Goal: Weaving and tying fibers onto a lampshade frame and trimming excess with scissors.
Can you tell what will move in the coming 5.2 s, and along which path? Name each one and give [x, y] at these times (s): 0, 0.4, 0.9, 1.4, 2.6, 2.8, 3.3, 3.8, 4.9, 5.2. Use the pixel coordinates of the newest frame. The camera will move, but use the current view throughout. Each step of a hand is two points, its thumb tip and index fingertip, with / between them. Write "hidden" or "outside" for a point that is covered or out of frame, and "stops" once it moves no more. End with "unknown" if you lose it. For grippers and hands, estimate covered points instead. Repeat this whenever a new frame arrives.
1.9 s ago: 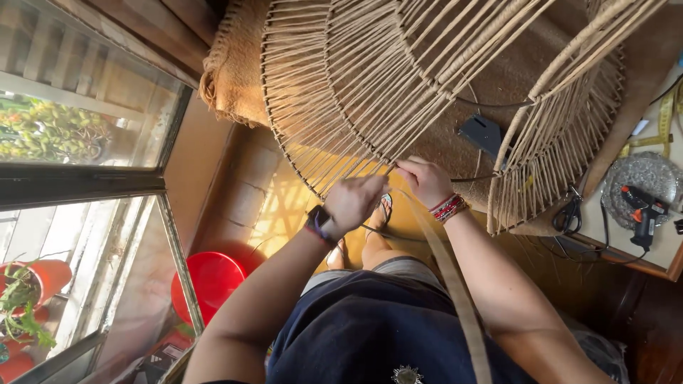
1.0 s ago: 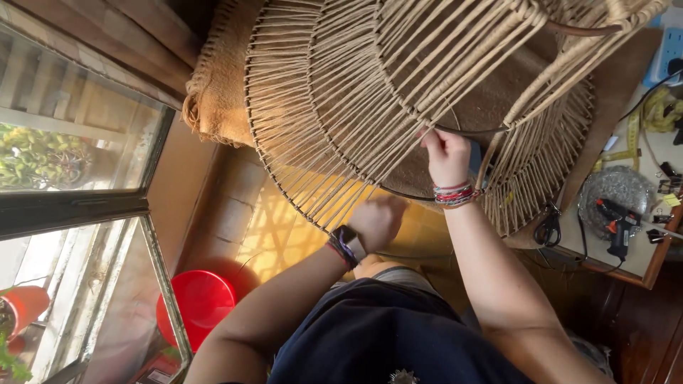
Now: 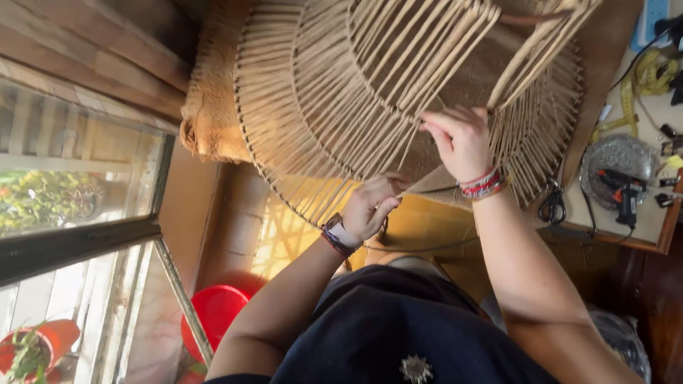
black-handled scissors: [554, 201] [554, 201] [554, 201] [554, 201] [554, 201] [554, 201] [554, 201] [554, 201] [527, 215] [469, 214]
black binder clip: hidden hidden hidden [561, 184] [383, 190] stops
long tan fiber strand: [416, 181] [398, 171] [391, 178] [389, 171] [374, 180] [372, 184] [373, 195] [394, 234] [426, 191] [438, 176]
left hand: [405, 200]/[402, 205] [404, 211]/[402, 213] [418, 213]/[400, 217] [417, 204]/[398, 213] [365, 177]/[347, 194] [368, 181]/[347, 193] [364, 191]/[352, 199] [400, 239]/[388, 237] [511, 232]/[515, 225] [421, 195]/[411, 173]
right hand: [425, 125]/[420, 120] [428, 124]/[425, 116] [436, 209]/[436, 193] [550, 188]/[542, 198] [374, 198]/[381, 194] [376, 196]/[384, 192] [371, 195]/[377, 193] [448, 219]/[451, 215] [513, 240]/[524, 219] [455, 233]/[470, 220]

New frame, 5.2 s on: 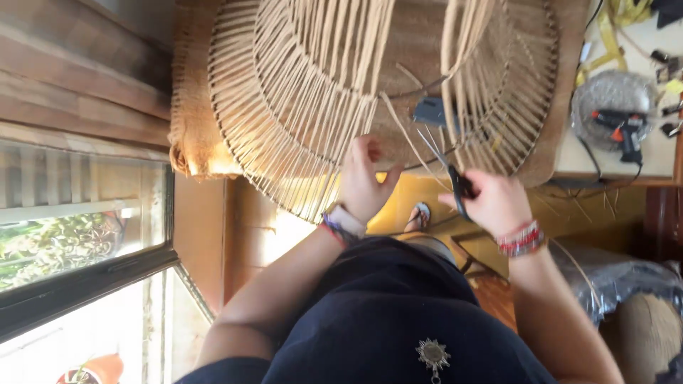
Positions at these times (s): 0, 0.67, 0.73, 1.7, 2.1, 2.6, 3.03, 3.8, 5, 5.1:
black-handled scissors: [452, 176] [430, 153] [438, 147] [394, 126] [392, 122] [468, 173] [590, 186] outside outside outside
long tan fiber strand: [411, 144] [401, 140] [401, 163] [380, 153] [379, 153] [431, 167] [574, 158] [656, 143] hidden hidden
left hand: [399, 166]/[383, 146] [410, 145]/[413, 155] [403, 147]/[407, 159] [383, 153]/[385, 166] [382, 153]/[383, 166] [436, 178]/[435, 191] [580, 160]/[566, 169] [665, 131]/[671, 125] [661, 84]/[660, 86] [654, 87]/[649, 92]
right hand: [444, 199]/[458, 183] [424, 178]/[435, 167] [432, 174]/[441, 169] [396, 144]/[403, 133] [394, 137]/[402, 133] [460, 197]/[475, 192] [564, 213]/[567, 192] [664, 148]/[664, 142] outside outside

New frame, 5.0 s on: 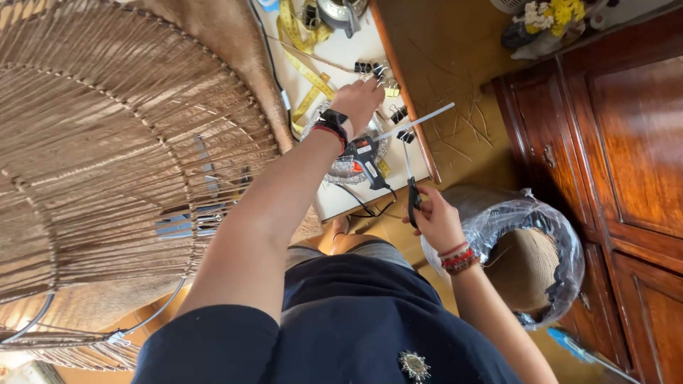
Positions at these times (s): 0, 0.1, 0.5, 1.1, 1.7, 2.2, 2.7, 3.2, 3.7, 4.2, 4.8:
black-handled scissors: [411, 187] [407, 185] [415, 191] [396, 169] [340, 158] [326, 177] [314, 193] [303, 206] stops
short piece of tan paper cord: hidden hidden hidden [377, 104] [255, 254] [219, 274] [202, 331] outside outside outside outside
left hand: [374, 102]/[376, 103] [373, 104]/[372, 109] [391, 97]/[387, 104] [379, 109]/[375, 99] [236, 250]/[231, 226] [196, 276]/[203, 268] [173, 337]/[179, 333] outside outside outside outside
right hand: [407, 209]/[414, 191] [404, 205]/[411, 187] [410, 212]/[418, 192] [399, 196]/[403, 175] [316, 205]/[319, 180] [334, 177]/[338, 164] [220, 319]/[199, 317] outside outside outside outside

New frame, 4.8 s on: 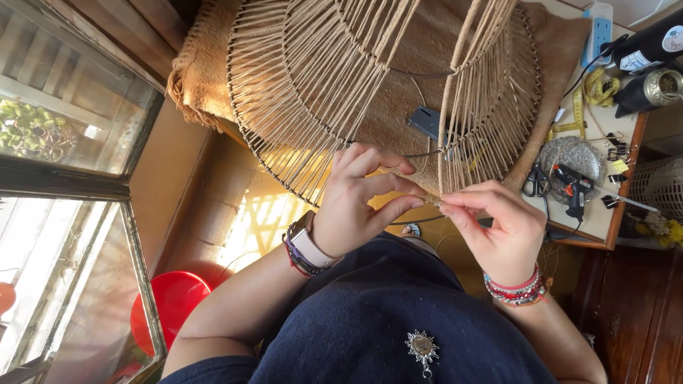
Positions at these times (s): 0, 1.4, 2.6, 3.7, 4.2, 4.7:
short piece of tan paper cord: [432, 199] [433, 194] [428, 202] [429, 196] [427, 196] [416, 193]
right hand: [447, 201]/[446, 198] [442, 196]/[435, 207] [441, 205]/[441, 212] [443, 193]/[445, 200] [436, 198]/[434, 195] [460, 189]/[456, 189]

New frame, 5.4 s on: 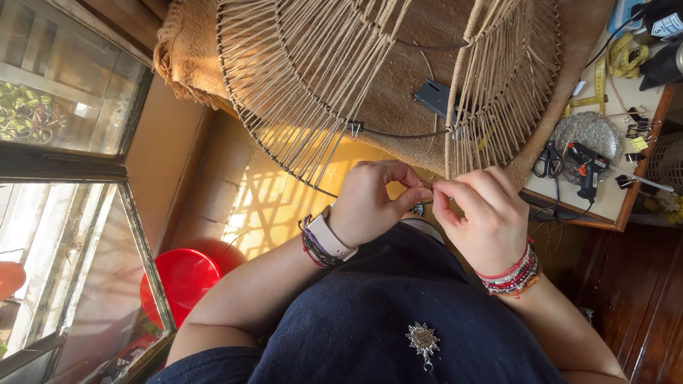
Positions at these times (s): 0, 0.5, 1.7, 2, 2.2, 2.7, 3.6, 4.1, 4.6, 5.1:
short piece of tan paper cord: [430, 185] [432, 182] [434, 183] [432, 192] [429, 197] [432, 192] [443, 185] [444, 169] [479, 183] [543, 193]
left hand: [428, 191]/[420, 191] [438, 194]/[426, 190] [422, 183]/[416, 192] [434, 184]/[420, 191] [424, 188]/[418, 200] [429, 186]/[422, 193] [446, 216]/[436, 217] [438, 185]/[426, 209] [467, 198]/[447, 218] [572, 176]/[544, 213]
right hand: [440, 183]/[438, 185] [440, 188]/[442, 197] [447, 185]/[448, 191] [442, 186]/[441, 190] [442, 189]/[441, 191] [435, 169]/[443, 183] [451, 156]/[458, 171] [471, 152]/[475, 154] [483, 150]/[486, 168] [540, 166]/[538, 180]

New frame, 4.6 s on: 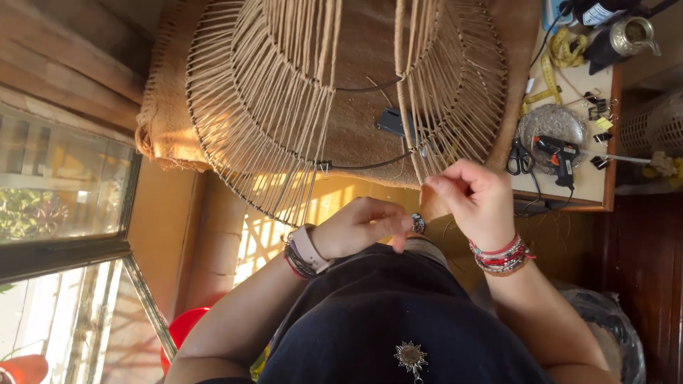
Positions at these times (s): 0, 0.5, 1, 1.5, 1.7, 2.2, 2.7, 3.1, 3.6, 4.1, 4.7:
black-handled scissors: [520, 154] [520, 154] [520, 154] [520, 154] [520, 154] [520, 154] [528, 148] [537, 142] [324, 240] [278, 264] [257, 265]
short piece of tan paper cord: [432, 203] [490, 202] [624, 151] [618, 154] [620, 149] [558, 148] [512, 133] [418, 147] [266, 233] [217, 276] [202, 292]
left hand: [417, 222]/[407, 242] [506, 184]/[491, 222] [603, 180]/[587, 199] [617, 153]/[593, 183] [631, 156]/[602, 171] [555, 149]/[540, 174] [510, 138]/[501, 133] [419, 163]/[413, 139] [284, 236]/[249, 218] [235, 275]/[199, 261] [220, 291]/[185, 276]
right hand: [427, 172]/[436, 188] [484, 176]/[487, 188] [624, 126]/[624, 137] [613, 123]/[610, 133] [610, 128]/[607, 130] [594, 105]/[581, 107] [513, 155]/[515, 149] [517, 141]/[527, 137] [336, 283]/[318, 245] [288, 299]/[280, 277] [264, 295]/[265, 283]

